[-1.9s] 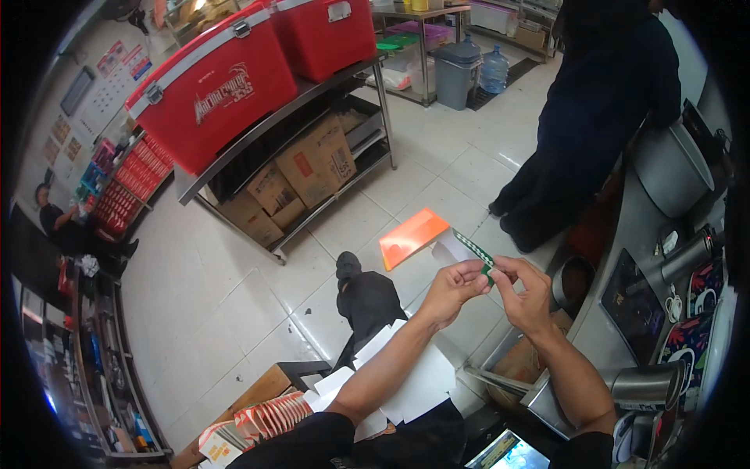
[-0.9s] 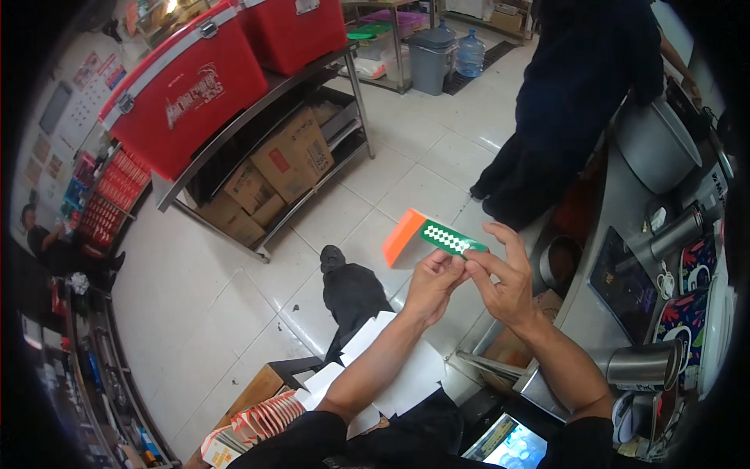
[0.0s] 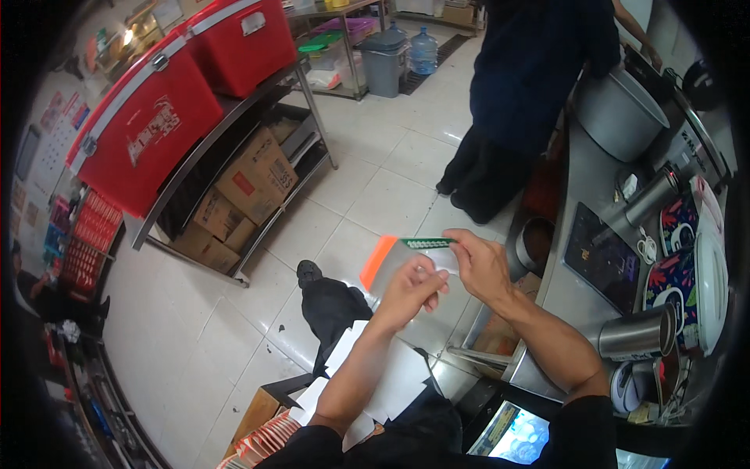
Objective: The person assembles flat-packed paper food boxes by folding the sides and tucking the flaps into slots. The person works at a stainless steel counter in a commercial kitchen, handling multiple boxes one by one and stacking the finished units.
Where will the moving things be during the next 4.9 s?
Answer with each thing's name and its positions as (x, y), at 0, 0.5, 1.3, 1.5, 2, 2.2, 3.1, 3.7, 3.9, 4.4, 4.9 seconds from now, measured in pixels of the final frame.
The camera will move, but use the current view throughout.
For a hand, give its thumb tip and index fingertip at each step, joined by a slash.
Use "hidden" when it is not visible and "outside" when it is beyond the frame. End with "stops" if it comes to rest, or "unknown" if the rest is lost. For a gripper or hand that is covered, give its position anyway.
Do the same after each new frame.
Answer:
folded orange and green paper food box: (408, 256) (407, 269) (411, 253) (419, 247) (302, 207) (275, 213) (222, 231) (145, 414) (174, 465) (236, 449) (258, 449)
stack of flat white box blanks: (387, 378) (387, 378) (387, 378) (387, 378) (387, 378) (374, 376) (356, 392) (364, 385) (364, 384) (363, 381) (379, 350)
left hand: (437, 271)/(434, 265) (389, 248)/(392, 252) (382, 252)/(386, 257) (391, 270)/(395, 244) (288, 245)/(297, 216) (260, 253)/(268, 218) (227, 271)/(219, 249) (157, 428)/(151, 428) outside (255, 458)/(237, 458) (270, 458)/(241, 443)
right hand: (454, 247)/(448, 235) (436, 262)/(451, 220) (426, 270)/(414, 271) (433, 273)/(418, 260) (404, 346)/(407, 300) (404, 391)/(398, 335) (424, 364)/(412, 329) (434, 349)/(415, 321) (431, 347)/(412, 319) (430, 346)/(411, 318) (468, 308)/(448, 295)

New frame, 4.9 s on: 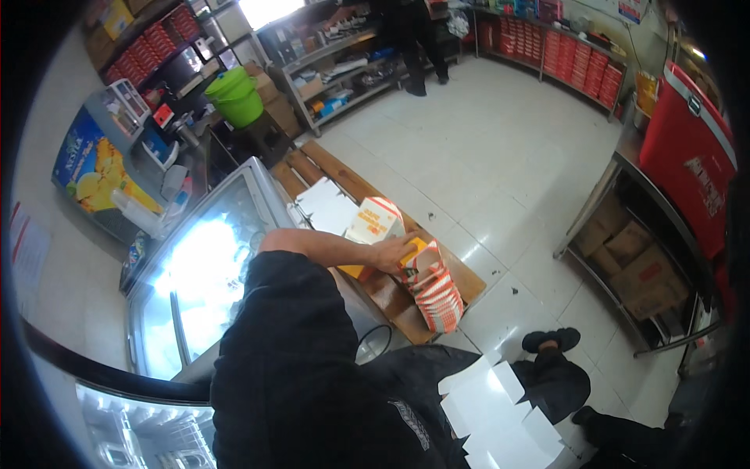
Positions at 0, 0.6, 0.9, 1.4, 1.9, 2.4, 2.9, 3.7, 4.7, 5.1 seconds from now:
folded orange and green paper food box: (422, 260) (440, 256) (433, 261) (441, 270) (442, 285) (447, 281) (420, 260) stops
stack of flat white box blanks: (498, 416) (500, 420) (501, 421) (506, 425) (503, 424) (506, 424) (501, 423) (503, 423) (504, 422) (511, 428)
left hand: (409, 270)/(430, 243) (430, 258)/(442, 239) (429, 260)/(435, 256) (428, 266)/(423, 236) (437, 279)/(435, 248) (435, 276)/(436, 242) (417, 253)/(415, 224) (407, 276)/(413, 246) (409, 243)/(414, 241) (539, 275)/(546, 272)

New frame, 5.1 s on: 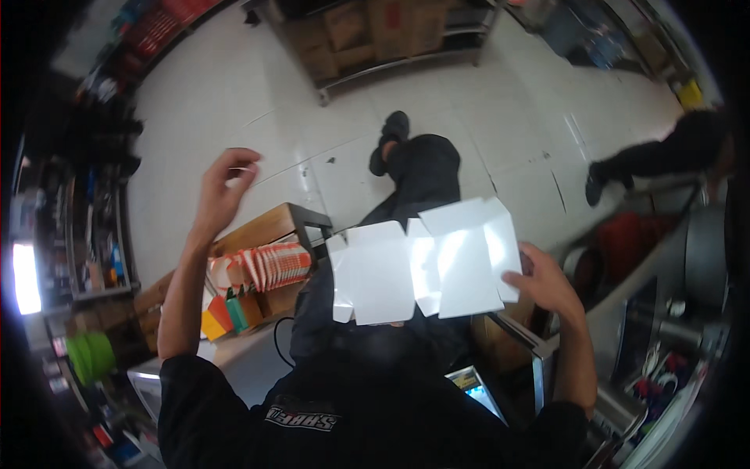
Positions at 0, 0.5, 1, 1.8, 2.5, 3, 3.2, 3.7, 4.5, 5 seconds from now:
yellow, orange and green paper food box blank: hidden (436, 258) (419, 268) (424, 269) (626, 224) (618, 231) (602, 239) (594, 231) (590, 228) (623, 210)
stack of flat white box blanks: (422, 264) hidden hidden (404, 251) stops
left hand: (253, 175)/(255, 164) (442, 229)/(448, 200) (446, 239)/(455, 222) (450, 208)/(454, 181) (619, 279)/(611, 224) (620, 293)/(608, 286) (612, 324)/(619, 308) (629, 351)/(635, 327) (606, 326)/(624, 303) (607, 304)/(617, 279)
right hand: (506, 278)/(509, 250) (510, 270)/(518, 261) (505, 274)/(512, 254) (519, 259)/(519, 242) (615, 262)/(630, 242) (647, 276)/(645, 264) (641, 307)/(648, 285) (633, 312)/(641, 286) (617, 313)/(626, 294) (600, 299)/(628, 278)

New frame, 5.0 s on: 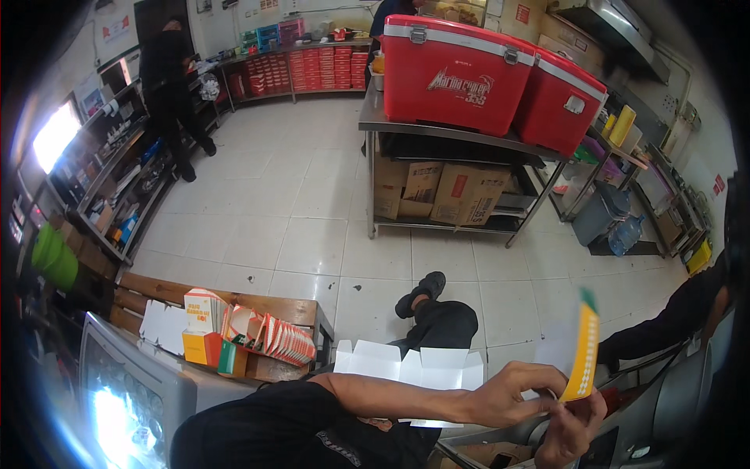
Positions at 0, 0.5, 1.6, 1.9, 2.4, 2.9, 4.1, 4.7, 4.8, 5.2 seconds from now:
yellow, orange and green paper food box blank: (574, 352) (563, 391) (574, 391) (569, 374) (556, 383) (610, 316) (493, 406) (478, 387) (474, 397) (471, 342)
left hand: (553, 407)/(562, 392) (545, 388)/(541, 362) (551, 397)/(558, 395) (549, 408)/(555, 402) (538, 409)/(532, 395) (548, 422)/(569, 385) (514, 424)/(529, 401) (524, 394)/(535, 369) (522, 397)/(534, 370) (501, 381)/(509, 351)
right hand: (553, 417)/(575, 398) (574, 420)/(599, 399) (558, 414)/(559, 412) (558, 411)/(562, 406) (556, 406)/(568, 392) (572, 405)/(591, 378) (562, 414)/(558, 406) (542, 414)/(547, 407) (537, 416)/(543, 406) (534, 405)/(545, 395)

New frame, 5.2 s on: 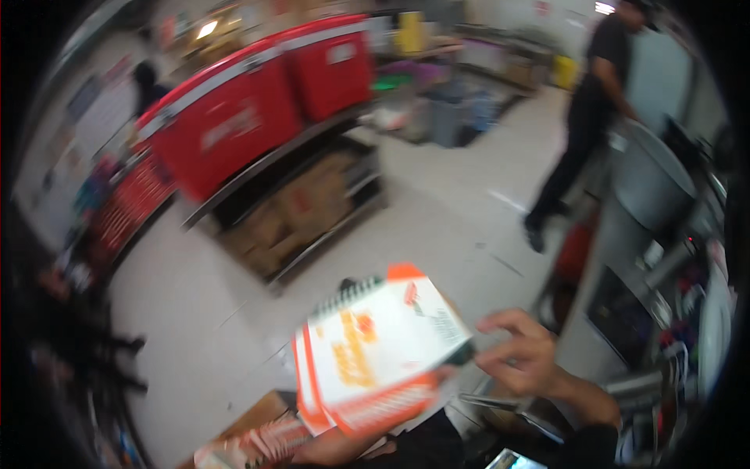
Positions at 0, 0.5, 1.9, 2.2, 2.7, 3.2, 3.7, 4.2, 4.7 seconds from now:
yellow, orange and green paper food box blank: (377, 349) (517, 257) (445, 324) (442, 326) (440, 329) (477, 273) (487, 313) (471, 316) (489, 344)
left hand: (436, 359)/(422, 328) (406, 311)/(398, 290) (469, 324)/(469, 309) (469, 339)/(467, 323) (478, 343)/(479, 334) (475, 342)/(474, 330) (463, 360)/(483, 329) (469, 328)/(469, 310) (507, 345)/(503, 338)
right hand: (487, 356)/(486, 345) (511, 335)/(514, 291) (494, 331)/(507, 326) (487, 345)/(499, 337) (498, 345)/(495, 337) (528, 302)/(518, 297) (537, 287)/(532, 263) (510, 336)/(506, 325) (548, 331)/(545, 319)

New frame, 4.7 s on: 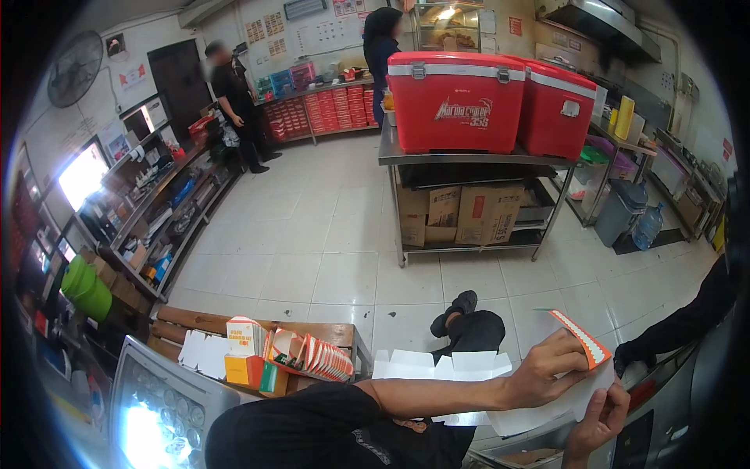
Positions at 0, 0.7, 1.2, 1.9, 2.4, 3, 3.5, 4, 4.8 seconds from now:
yellow, orange and green paper food box blank: (572, 373) (560, 369) (563, 359) (556, 351) (562, 360) (559, 351) (557, 359) (550, 358) (571, 343)
left hand: (587, 375)/(590, 365) (587, 393)/(593, 380) (582, 399)/(594, 381) (573, 387)/(584, 373) (574, 395)/(579, 372) (562, 383)/(564, 354) (562, 384)/(564, 365) (563, 389)/(566, 369) (566, 380)/(567, 368)
right hand: (606, 393)/(609, 385) (606, 395)/(609, 380) (605, 395)/(604, 390) (592, 393)/(597, 384) (589, 401)/(592, 390) (577, 392)/(584, 381) (577, 396)/(578, 390) (571, 395)/(577, 384) (571, 393)/(581, 380)

